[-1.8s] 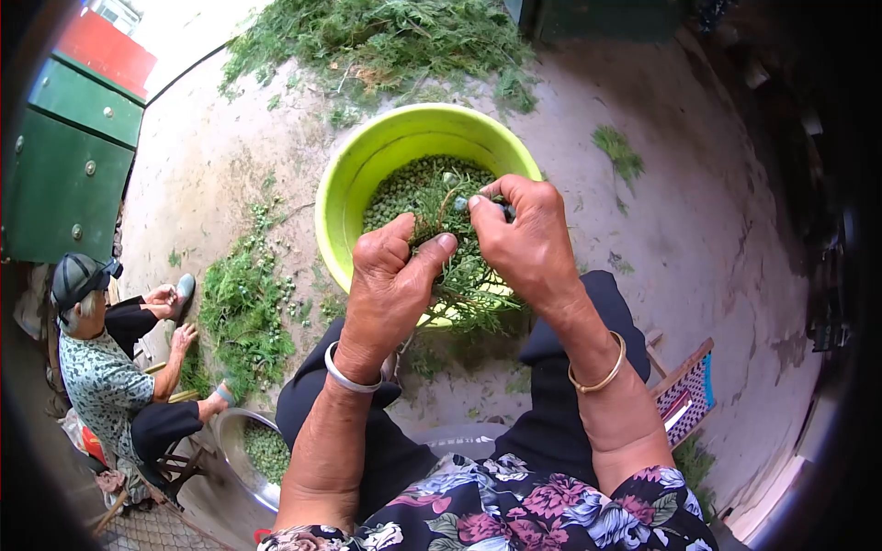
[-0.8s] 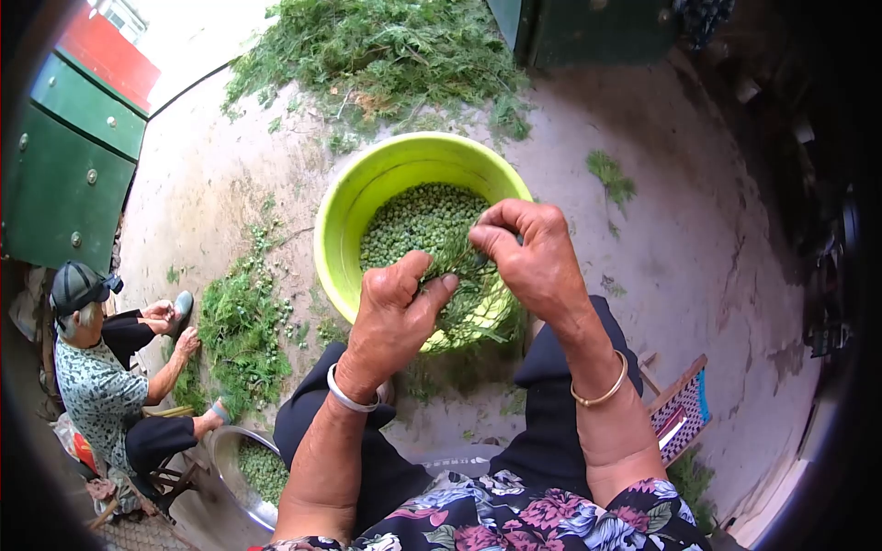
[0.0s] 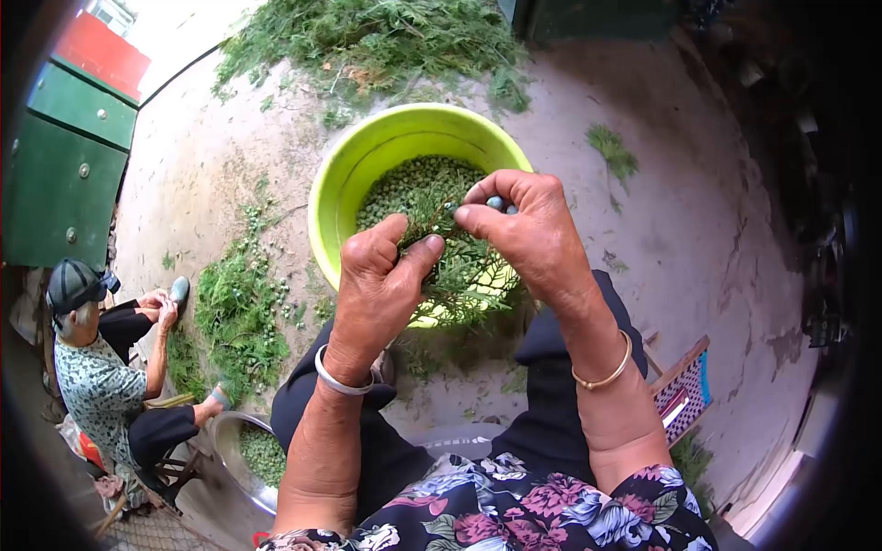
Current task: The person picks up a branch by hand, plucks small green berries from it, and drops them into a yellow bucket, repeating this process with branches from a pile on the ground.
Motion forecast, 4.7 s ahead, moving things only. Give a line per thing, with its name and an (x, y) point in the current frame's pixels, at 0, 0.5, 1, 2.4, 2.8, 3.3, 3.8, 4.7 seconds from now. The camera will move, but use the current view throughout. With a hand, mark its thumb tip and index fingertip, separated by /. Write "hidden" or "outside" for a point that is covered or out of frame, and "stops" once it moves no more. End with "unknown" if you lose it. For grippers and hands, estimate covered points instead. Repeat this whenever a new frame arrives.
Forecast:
green cypress branch: (448, 259) (447, 260) (446, 256) (436, 247) (352, 197) (411, 199) (403, 209) (497, 149)
left hand: (432, 241)/(424, 240) (436, 239)/(432, 244) (436, 236)/(441, 235) (387, 221)/(387, 218) (305, 225)/(319, 201) (380, 220)/(406, 227) (364, 242)/(383, 210) (345, 183)/(392, 187)
right hand: (462, 212)/(465, 204) (458, 224)/(467, 219) (463, 201)/(462, 208) (566, 150)/(555, 143) (510, 171)/(498, 162) (459, 202)/(451, 187) (545, 135)/(524, 157) (509, 192)/(500, 197)

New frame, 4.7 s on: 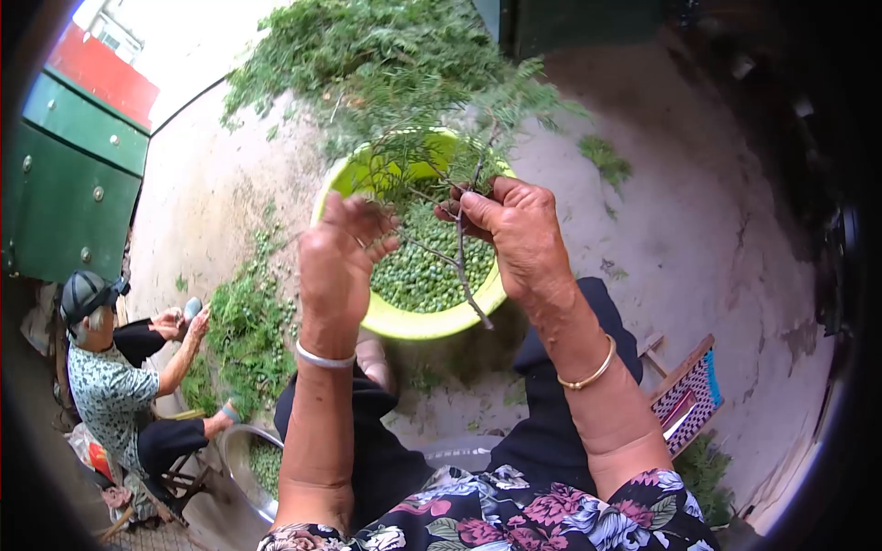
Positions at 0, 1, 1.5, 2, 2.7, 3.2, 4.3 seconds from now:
green cypress branch with berries: hidden hidden hidden hidden (324, 364) (324, 365) (210, 366)
left hand: (324, 199)/(366, 201) (279, 32)/(288, 51) (327, 375)/(319, 376) (284, 327)/(270, 310) (346, 391)/(341, 382) (293, 360)/(274, 361) (202, 387)/(195, 374)
right hand: (462, 196)/(454, 201) (510, 168)/(502, 173) (413, 218)/(418, 219) (407, 227)/(415, 225) (386, 244)/(398, 242) (373, 262)/(387, 258) (360, 282)/(367, 282)

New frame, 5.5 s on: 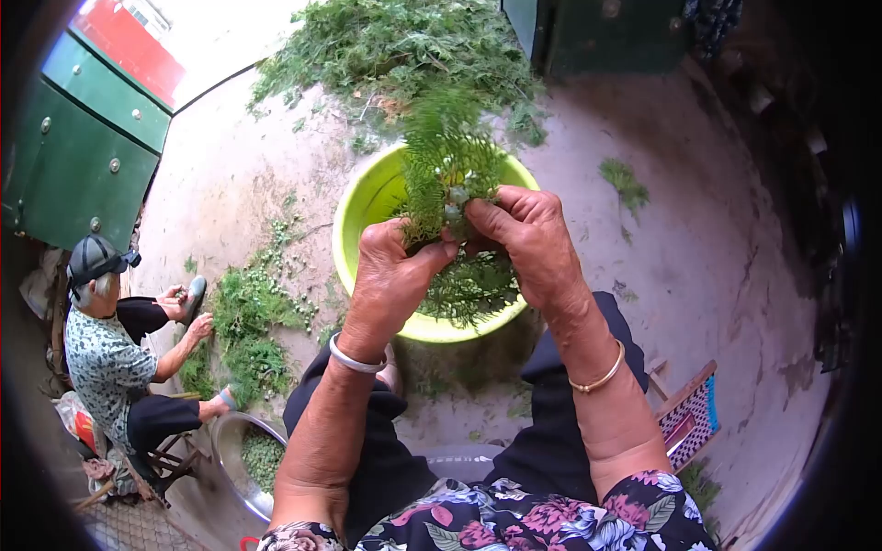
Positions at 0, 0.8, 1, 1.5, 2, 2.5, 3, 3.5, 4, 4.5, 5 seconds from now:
green cypress branch with berries: (452, 214) (450, 230) (454, 228) (466, 250) (451, 232) (460, 240) (443, 227) (451, 231) (463, 230) (468, 258) (469, 252)
left hand: (451, 245)/(452, 238) (437, 246)/(434, 240) (442, 247)/(442, 240) (461, 237)/(462, 231) (433, 237)/(424, 244) (445, 249)/(432, 253) (423, 228)/(429, 229) (432, 230)/(429, 233) (448, 243)/(445, 249) (455, 251)/(448, 249) (450, 245)/(445, 246)
right hand: (471, 205)/(458, 213) (470, 218)/(482, 200) (475, 216)/(481, 212) (488, 188)/(488, 193) (507, 183)/(503, 183) (474, 222)/(482, 220) (490, 212)/(482, 203) (478, 223)/(465, 211) (465, 222)/(465, 199) (497, 199)/(487, 186) (500, 209)/(492, 218)

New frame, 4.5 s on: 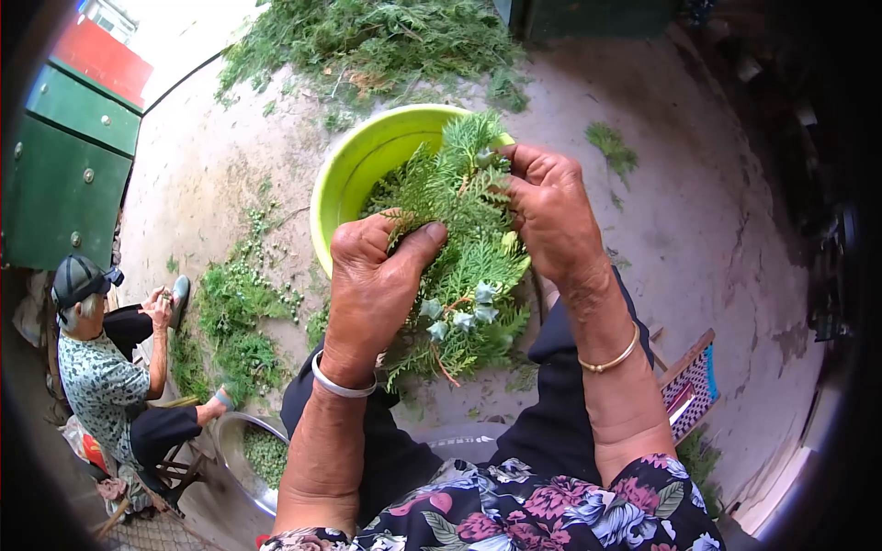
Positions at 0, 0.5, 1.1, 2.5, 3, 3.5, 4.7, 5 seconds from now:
green cypress branch with berries: (458, 241) (461, 235) (483, 235) (441, 246) (443, 246) (376, 226) (460, 209) (473, 199)
left hand: (443, 237)/(435, 234) (437, 229)/(431, 231) (463, 235)/(453, 235) (387, 254)/(439, 243) (389, 252)/(422, 254) (372, 229)/(415, 236) (406, 214)/(426, 210) (327, 179)/(339, 177)
right hand: (487, 174)/(476, 160) (492, 186)/(482, 195) (507, 166)/(505, 173) (482, 217)/(487, 195) (516, 169)/(514, 169) (528, 148)/(515, 146) (485, 183)/(487, 192) (499, 185)/(493, 186)

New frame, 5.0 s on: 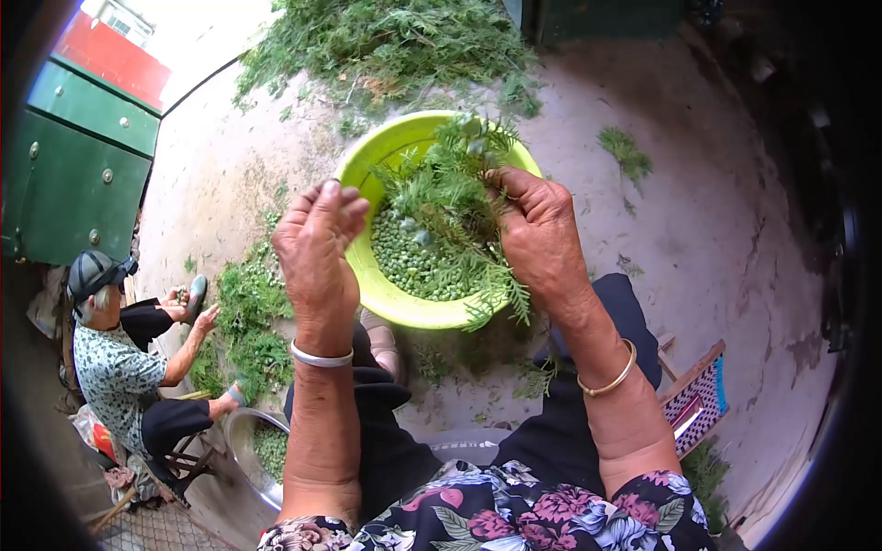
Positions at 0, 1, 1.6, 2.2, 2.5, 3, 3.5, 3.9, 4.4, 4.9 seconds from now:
green cypress branch with berries: (462, 207) (435, 257) (456, 261) (459, 265) (460, 263) (498, 206) (448, 232) (413, 225) (447, 211) (501, 166)
left hand: (325, 188)/(338, 185) (410, 220)/(391, 202) (333, 188)/(357, 202) (394, 212)/(396, 213) (317, 186)/(326, 189) (361, 202)/(339, 181) (414, 200)/(433, 200) (385, 199)/(397, 191) (377, 181)/(394, 183) (411, 205)/(425, 195)
right hand: (487, 193)/(482, 194) (469, 235)/(456, 236) (482, 241)/(498, 245) (479, 244)/(494, 246) (482, 241)/(491, 242) (529, 179)/(510, 175) (479, 209)/(479, 209) (446, 257)/(467, 208) (478, 222)/(477, 207) (490, 187)/(487, 195)

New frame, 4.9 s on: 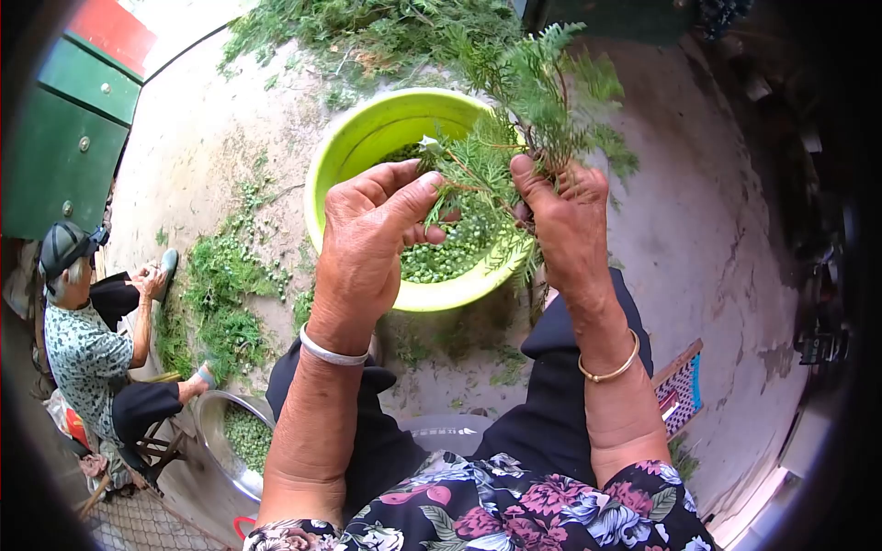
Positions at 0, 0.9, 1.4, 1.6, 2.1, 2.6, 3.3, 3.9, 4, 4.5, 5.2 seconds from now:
green cypress branch with berries: (524, 145) (500, 159) (528, 147) (524, 160) (489, 165) (488, 168) (568, 151) (589, 145) (592, 138) (516, 104) hidden
left hand: (430, 175)/(440, 167) (416, 176)/(415, 169) (277, 135)/(294, 119) (338, 151)/(362, 143) (457, 181)/(435, 157) (419, 169)/(419, 165) (440, 188)/(433, 184) (510, 232)/(503, 253) (506, 231)/(499, 251) (451, 210)/(447, 231) (298, 29)/(320, 44)
right hand: (511, 165)/(506, 173) (515, 175)/(511, 169) (514, 170)/(506, 169) (518, 184)/(510, 178) (485, 188)/(467, 181) (481, 194)/(466, 189) (560, 152)/(534, 148) (575, 165)/(539, 149) (585, 172)/(549, 154) (604, 153)/(591, 159) (597, 149)/(589, 156)

